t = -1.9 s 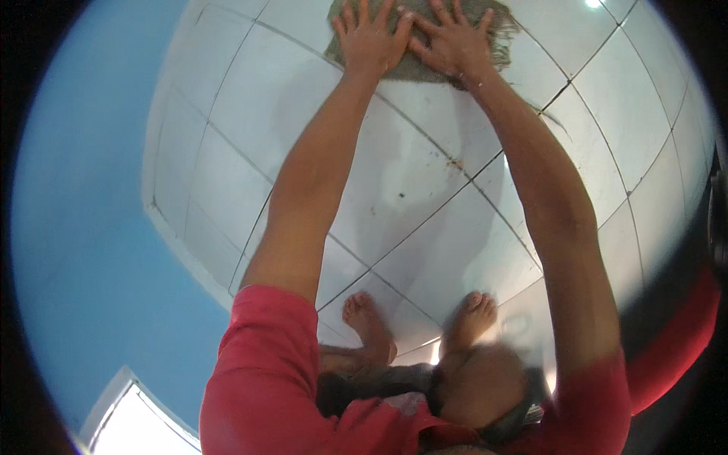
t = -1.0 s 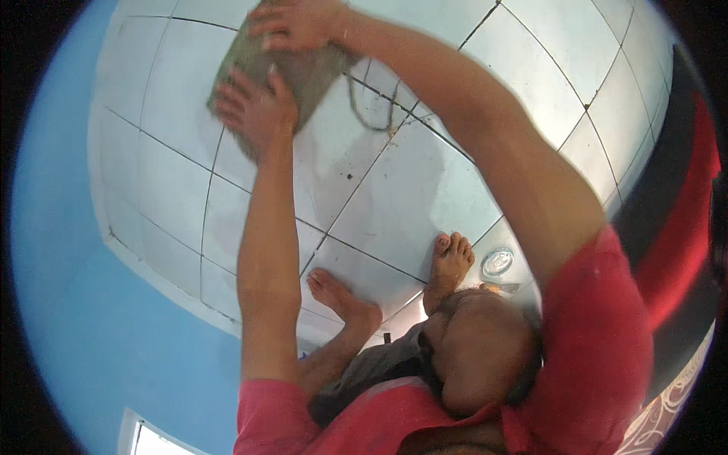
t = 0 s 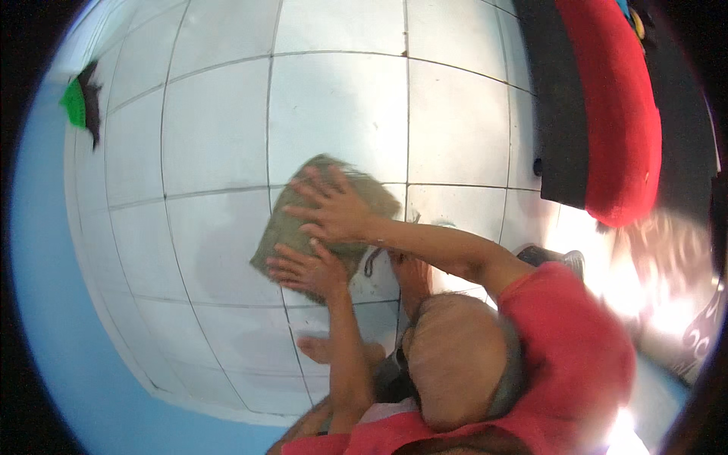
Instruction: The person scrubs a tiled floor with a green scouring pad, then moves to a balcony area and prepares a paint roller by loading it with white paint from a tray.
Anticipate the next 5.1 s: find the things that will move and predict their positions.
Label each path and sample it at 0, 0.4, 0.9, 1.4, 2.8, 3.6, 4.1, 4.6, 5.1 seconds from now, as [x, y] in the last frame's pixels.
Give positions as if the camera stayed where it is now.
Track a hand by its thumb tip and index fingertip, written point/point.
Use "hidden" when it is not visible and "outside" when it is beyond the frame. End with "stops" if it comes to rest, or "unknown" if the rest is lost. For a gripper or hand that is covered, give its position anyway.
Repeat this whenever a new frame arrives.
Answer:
olive green cleaning cloth: [324, 227] [259, 133] [393, 165] [410, 133] [204, 205] [322, 262] [211, 244] [233, 353] [322, 362]
left hand: [316, 241]/[277, 248] [263, 132]/[223, 135] [406, 180]/[379, 152] [412, 158]/[390, 124] [180, 206]/[159, 205] [312, 264]/[280, 268] [196, 242]/[172, 244] [227, 361]/[217, 371] [317, 363]/[302, 375]
right hand: [304, 232]/[286, 209] [243, 131]/[228, 115] [394, 163]/[388, 133] [397, 122]/[392, 94] [203, 226]/[180, 207] [342, 269]/[311, 253] [226, 251]/[200, 234] unknown

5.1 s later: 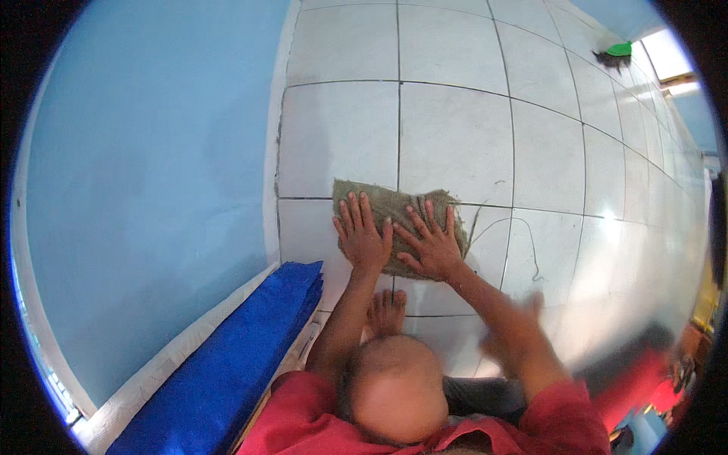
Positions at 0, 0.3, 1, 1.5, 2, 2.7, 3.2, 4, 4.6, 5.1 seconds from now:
olive green cleaning cloth: [398, 227] [375, 172] [468, 250] [487, 213] [563, 216] [503, 296] [573, 287] [500, 337] [500, 331] [496, 328]
black bucket with yellow handle: [486, 433] [486, 433] [486, 433] [486, 433] [486, 433] [486, 433] [486, 433] [486, 433] [475, 441] [453, 447]
left hand: [386, 219]/[362, 195] [359, 172]/[328, 154] [462, 269]/[457, 232] [479, 218]/[475, 187] [562, 222]/[569, 194] [484, 297]/[499, 269] [570, 291]/[584, 272] [491, 340]/[512, 332] [485, 330]/[506, 318] [484, 329]/[506, 317]
right hand: [399, 256]/[395, 225] [374, 186]/[366, 162] [474, 263]/[480, 240] [484, 203]/[487, 181] [567, 209]/[578, 198] [506, 285]/[524, 274] [579, 279]/[591, 277] [506, 338]/[513, 346] [466, 422]/[467, 423] [452, 438]/[454, 440]

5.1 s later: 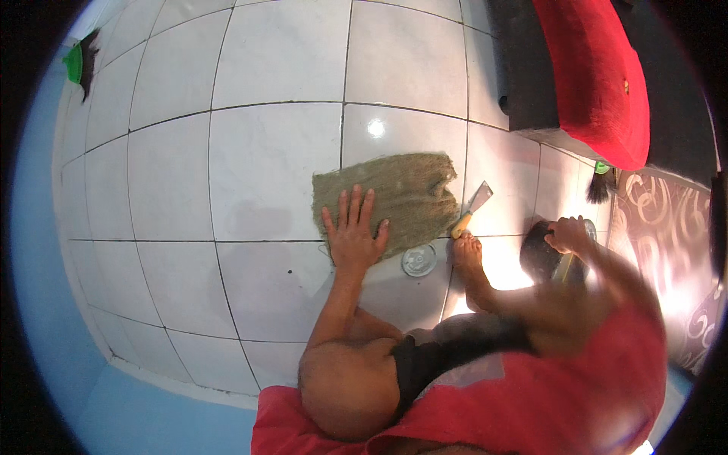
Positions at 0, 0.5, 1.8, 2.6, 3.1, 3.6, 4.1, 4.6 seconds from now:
olive green cleaning cloth: [384, 205] [382, 203] [418, 234] [392, 118] [297, 205] [340, 234] [252, 276] [406, 295]
black bucket with yellow handle: [555, 253] [575, 269] hidden hidden hidden hidden hidden hidden
left hand: [384, 222]/[369, 192] [376, 223]/[361, 192] [369, 257]/[367, 245] [397, 100]/[369, 76] [279, 191]/[242, 193] [336, 222]/[298, 223] [236, 275]/[211, 288] [396, 301]/[375, 325]
right hand: [547, 240]/[553, 230] [448, 252]/[446, 235] [463, 213]/[459, 207] [417, 133]/[406, 108] [322, 207]/[295, 197] [374, 236]/[347, 226] [270, 275]/[245, 274] [425, 290]/[403, 299]

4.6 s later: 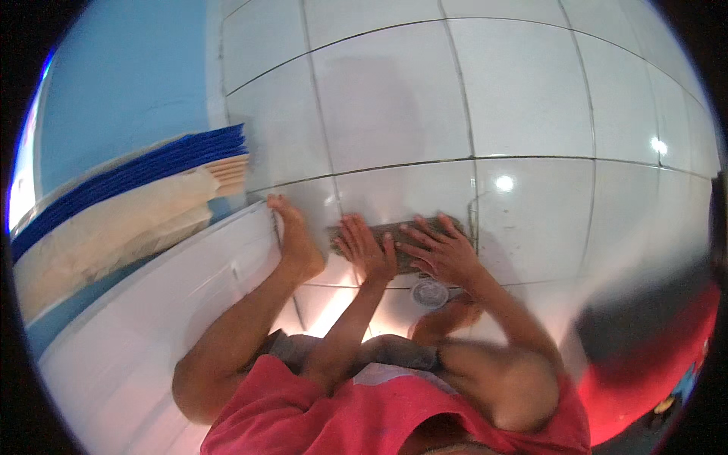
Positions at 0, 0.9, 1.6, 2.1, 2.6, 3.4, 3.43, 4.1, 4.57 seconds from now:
olive green cleaning cloth: [398, 243] [468, 230] [465, 233] [465, 228] [466, 223] [467, 236] [468, 235] [485, 218] [532, 274]
black bucket with yellow handle: hidden hidden [451, 450] [419, 434] [365, 417] hidden hidden hidden hidden
putty knife with wooden handle: [497, 294] [497, 294] [497, 294] [497, 294] [497, 294] [488, 338] [484, 344] hidden hidden
left hand: [385, 232]/[352, 214] [472, 233]/[467, 193] [453, 244]/[480, 225] unknown
right hand: [410, 264]/[397, 240] [481, 245]/[482, 223] [412, 383]/[418, 382] [387, 388]/[390, 393] [335, 380]/[352, 380] [453, 335]/[460, 332] [448, 342]/[454, 338] [488, 211]/[514, 196] [540, 274]/[558, 271]

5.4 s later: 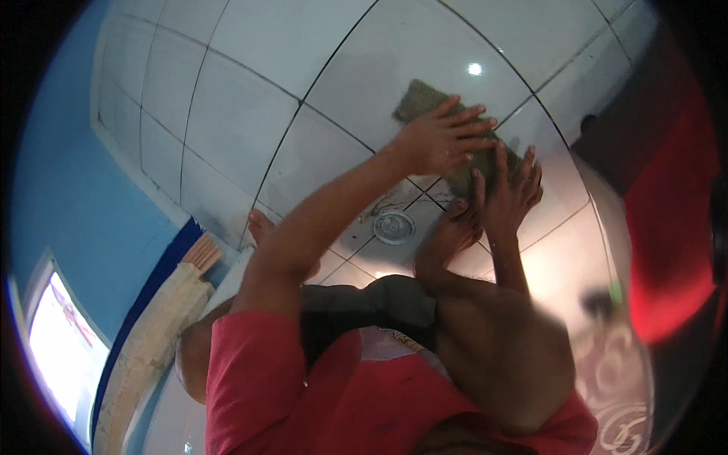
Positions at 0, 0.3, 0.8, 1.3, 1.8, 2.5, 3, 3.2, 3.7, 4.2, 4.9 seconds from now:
olive green cleaning cloth: [464, 143] [401, 101] [356, 201] [312, 154] [351, 266] [303, 205] [302, 205] [302, 207] [309, 212] [367, 265] [339, 247]
black bucket with yellow handle: hidden hidden hidden [377, 408] [415, 378] [417, 381] [400, 381] [395, 379] [388, 369] [380, 373] [380, 373]
left hand: [472, 161]/[494, 140] [406, 115]/[418, 85] [342, 227]/[334, 200] [328, 331]/[311, 330] [435, 325]/[434, 320] [458, 356]/[457, 349] [432, 356]/[433, 355] [426, 360]/[427, 358] [411, 361]/[410, 355] [410, 345]/[415, 337] [350, 261]/[328, 257]
right hand: [482, 169]/[509, 145] [415, 126]/[408, 91] [369, 215]/[343, 206] [296, 162]/[274, 157] [349, 280]/[335, 282] [301, 211]/[281, 212] [302, 213]/[285, 212] [305, 216]/[287, 213] [307, 220]/[287, 218] [377, 287]/[362, 290] [337, 235]/[318, 239]

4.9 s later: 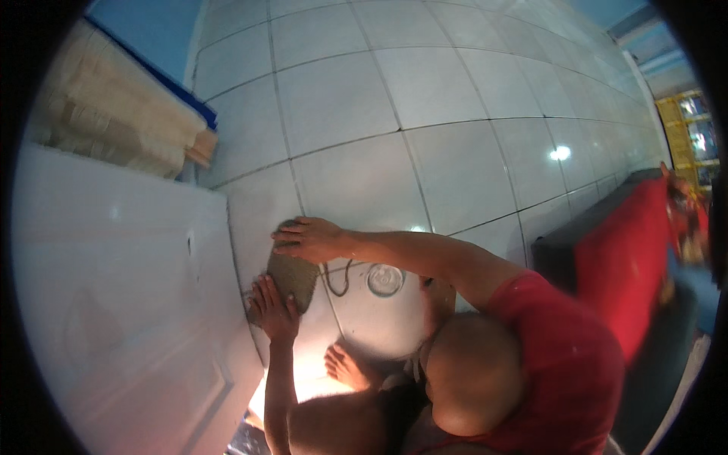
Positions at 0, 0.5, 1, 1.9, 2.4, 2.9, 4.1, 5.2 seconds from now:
olive green cleaning cloth: [289, 274] [362, 200] [380, 277] [440, 268] [414, 318] [487, 302] [500, 372] [428, 447]
left hand: [288, 296]/[268, 278] [353, 217]/[356, 189] [379, 298]/[385, 268] [422, 275]/[432, 247] [388, 321]/[403, 296] [490, 309]/[508, 292] [500, 374]/[517, 366] [425, 447]/outside
right hand: [299, 260]/[278, 252] [387, 189]/[377, 173] [411, 275]/[403, 250] [447, 248]/[457, 228] [421, 306]/[437, 289] [507, 292]/[519, 280] [521, 367]/[531, 368] outside

